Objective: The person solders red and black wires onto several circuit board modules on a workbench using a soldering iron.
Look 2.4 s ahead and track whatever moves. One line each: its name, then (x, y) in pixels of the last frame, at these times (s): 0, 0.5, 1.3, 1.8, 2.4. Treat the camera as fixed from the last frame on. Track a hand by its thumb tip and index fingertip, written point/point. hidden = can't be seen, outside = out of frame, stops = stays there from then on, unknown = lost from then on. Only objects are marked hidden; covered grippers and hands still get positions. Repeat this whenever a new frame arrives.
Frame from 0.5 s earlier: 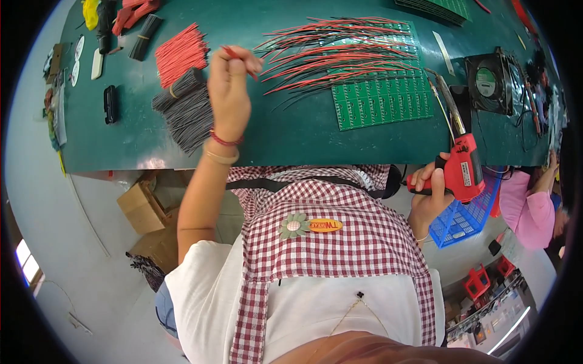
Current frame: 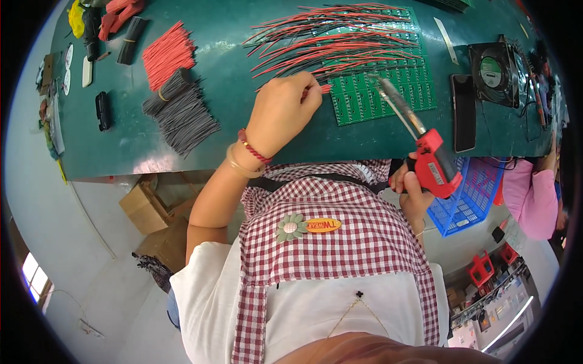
red soldering gun: (433, 157) (403, 149) (411, 156) (401, 153) (400, 154)
right hand: (408, 173)/(412, 151) (383, 170)/(386, 151) (386, 175)/(390, 160) (379, 174)/(382, 161) (377, 175)/(378, 165)

